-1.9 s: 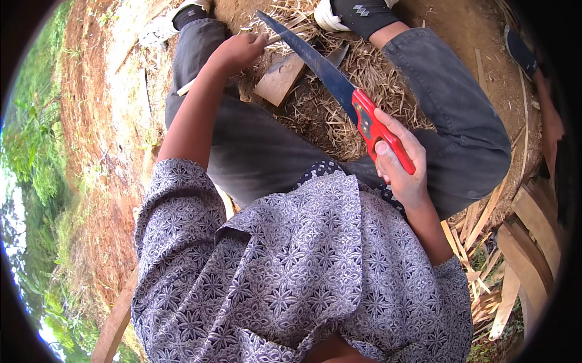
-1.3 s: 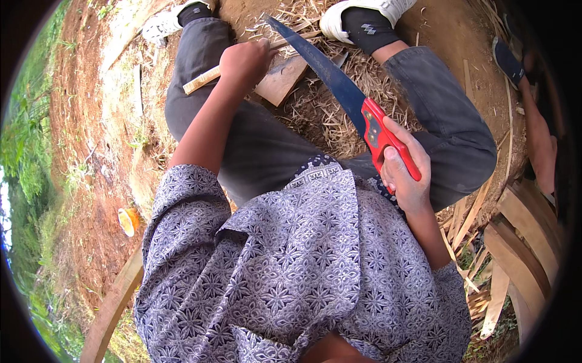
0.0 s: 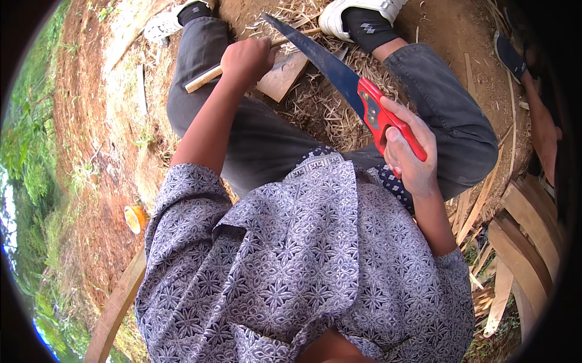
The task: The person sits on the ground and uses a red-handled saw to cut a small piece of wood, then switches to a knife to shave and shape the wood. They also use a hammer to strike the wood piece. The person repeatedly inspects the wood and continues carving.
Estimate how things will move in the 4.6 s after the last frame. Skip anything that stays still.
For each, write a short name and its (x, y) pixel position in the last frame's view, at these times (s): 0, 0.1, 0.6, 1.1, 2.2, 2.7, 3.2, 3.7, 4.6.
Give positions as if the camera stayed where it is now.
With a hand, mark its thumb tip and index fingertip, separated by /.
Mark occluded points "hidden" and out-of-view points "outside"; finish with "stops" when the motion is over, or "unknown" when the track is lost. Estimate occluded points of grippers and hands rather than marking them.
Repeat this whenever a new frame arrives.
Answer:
red-handled saw: (349, 85) (350, 88) (305, 48) (327, 64) (367, 111) (513, 140) (515, 228) (461, 192) hidden
pale wooden stick: (240, 62) (240, 62) (234, 65) (242, 69) (243, 61) (253, 48) (248, 83) (281, 71) (241, 105)
short wooden offcut: (309, 32) (310, 32) (309, 30) (311, 35) (315, 44) stops
left hand: (275, 50)/(261, 53) (276, 50)/(262, 52) (271, 51)/(257, 54) (277, 56)/(264, 58) (291, 46)/(275, 47) (268, 49)/(256, 58) (182, 74)/(217, 78) (205, 60)/(254, 44) (175, 123)/(202, 106)
right hand: (390, 131)/(381, 103) (391, 134)/(383, 107) (338, 79)/(329, 61) (364, 100)/(357, 81) (403, 163)/(398, 138) (534, 219)/(528, 171) (520, 258)/(523, 243) (466, 233)/(462, 235) (369, 237)/(345, 222)

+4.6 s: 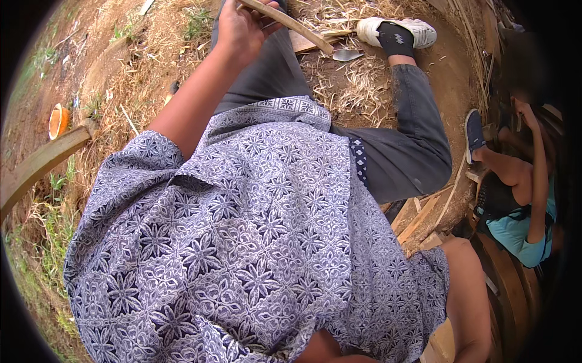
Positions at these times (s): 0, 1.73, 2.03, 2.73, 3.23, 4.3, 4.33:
pale wooden stick: (289, 23) (383, 92) (381, 93) (362, 28) (337, 23) (315, 20) (316, 19)
curved knife with wooden handle: hidden hidden hidden (439, 215) hidden (395, 85) (387, 71)
right hand: (348, 186)/(338, 153) (371, 90)/(370, 85) (367, 90)/(367, 85) (429, 215)/(427, 204) (363, 205)/(370, 209) (375, 90)/(380, 92) (370, 80)/(377, 82)

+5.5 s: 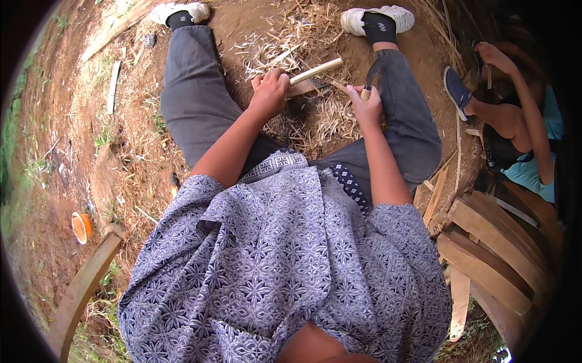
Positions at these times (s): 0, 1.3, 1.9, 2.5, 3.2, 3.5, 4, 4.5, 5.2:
pale wooden stick: (307, 74) (282, 71) (290, 80) (291, 91) (289, 88) (289, 87) (289, 87) (284, 87) (289, 89)
curved knife with wooden handle: (368, 84) (348, 101) (335, 95) (319, 75) (301, 109) (300, 109) (300, 110) (298, 109) (301, 112)
wedge-shaped wooden block: (300, 87) (308, 98) stops
left hand: (283, 93)/(284, 82) (281, 84)/(285, 73) (285, 90)/(289, 79) (289, 96)/(295, 81) (291, 94)/(291, 79) (289, 93)/(290, 78) (291, 93)/(290, 78) (289, 91)/(288, 71) (294, 91)/(296, 76)
right hand: (348, 87)/(356, 92) (347, 114)/(338, 97) (322, 110)/(330, 88) (298, 91)/(313, 69) (310, 134)/(303, 96) (309, 133)/(303, 95) (309, 134)/(302, 96) (305, 134)/(298, 95) (309, 137)/(302, 98)

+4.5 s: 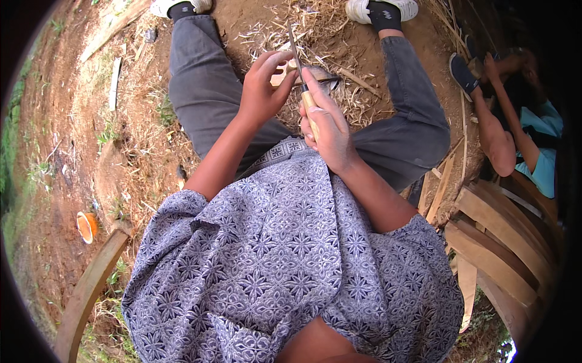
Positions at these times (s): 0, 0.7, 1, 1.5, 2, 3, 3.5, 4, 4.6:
pale wooden stick: (290, 68) (295, 70) (295, 71) (300, 77) stops
curved knife with wooden handle: (305, 87) (308, 91) (309, 91) (309, 91) (288, 85) (269, 83) (270, 81) (273, 87) (269, 80)
left hand: (295, 72)/(293, 53) (300, 72)/(301, 57) (298, 72)/(300, 57) (293, 74)/(288, 58) (292, 90)/(291, 102) (271, 90)/(248, 94) (246, 65)/(260, 60) (303, 87)/(298, 73) (301, 86)/(297, 72)
right hand: (313, 111)/(304, 74) (317, 115)/(308, 77) (317, 115)/(308, 78) (318, 115)/(309, 79) (293, 110)/(297, 91) (327, 71)/(320, 57) (328, 69)/(321, 62) (328, 81)/(325, 73) (326, 81)/(324, 73)

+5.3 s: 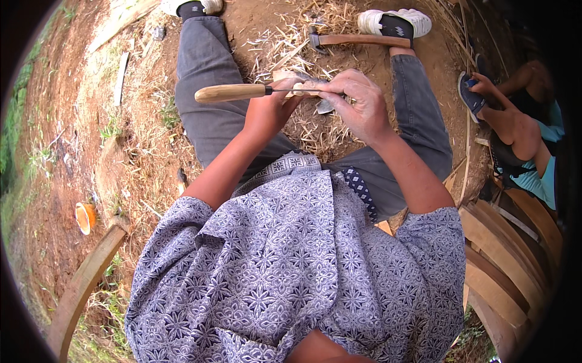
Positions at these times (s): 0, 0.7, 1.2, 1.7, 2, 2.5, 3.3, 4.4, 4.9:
pale wooden stick: (299, 89) (300, 89) (306, 92) (303, 91) (303, 88) (293, 84) (284, 83) (293, 84) (291, 81)
curved knife with wooden handle: (268, 90) (267, 90) (267, 90) (268, 94) (273, 94) (275, 100) (274, 73) (297, 67) (297, 61)
claw hammer with wooden handle: (356, 39) (356, 39) (356, 39) (356, 39) (356, 39) (354, 40) (421, 84) (360, 109) (374, 90)
left hand: (305, 96)/(302, 83) (306, 96)/(303, 85) (235, 122)/(202, 49) (263, 103)/(242, 97) (263, 103)/(246, 96) (262, 112)/(247, 101) (264, 83)/(247, 77) (268, 74)/(265, 73) (278, 73)/(265, 63)
right hand: (326, 96)/(325, 87) (324, 95)/(322, 87) (324, 95)/(321, 85) (327, 92)/(322, 81) (344, 66)/(340, 54) (339, 40)/(344, 28) (422, 80)/(401, 75) (382, 115)/(370, 94) (376, 92)/(368, 77)

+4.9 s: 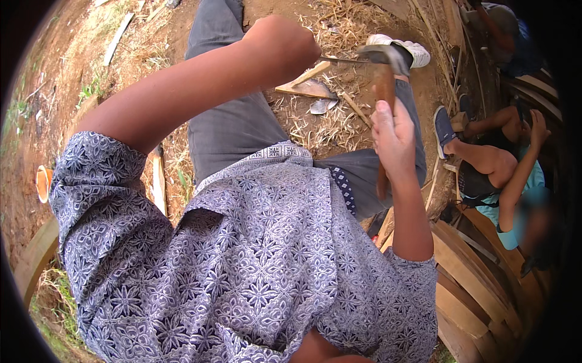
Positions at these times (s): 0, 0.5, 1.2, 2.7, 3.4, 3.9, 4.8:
pale wooden stick: (311, 74) (318, 71) (327, 68) (333, 74) (330, 72) (327, 67) (342, 64)
curved knife with wooden handle: (322, 58) (324, 62) (327, 66) (328, 73) (323, 73) (320, 68) (331, 65)
claw hammer with wooden handle: (387, 100) (451, 106) (393, 104) (368, 120) (370, 119) (410, 123) (396, 109)
left hand: (301, 64)/(292, 52) (305, 72)/(292, 62) (299, 68)/(293, 64) (296, 71)/(296, 69) (292, 67)/(290, 65) (293, 65)/(285, 66) (297, 63)/(292, 62)
right hand: (388, 102)/(381, 88) (434, 100)/(420, 77) (392, 106)/(385, 93) (367, 123)/(363, 115) (369, 121)/(366, 117) (392, 119)/(392, 107) (386, 111)/(382, 108)

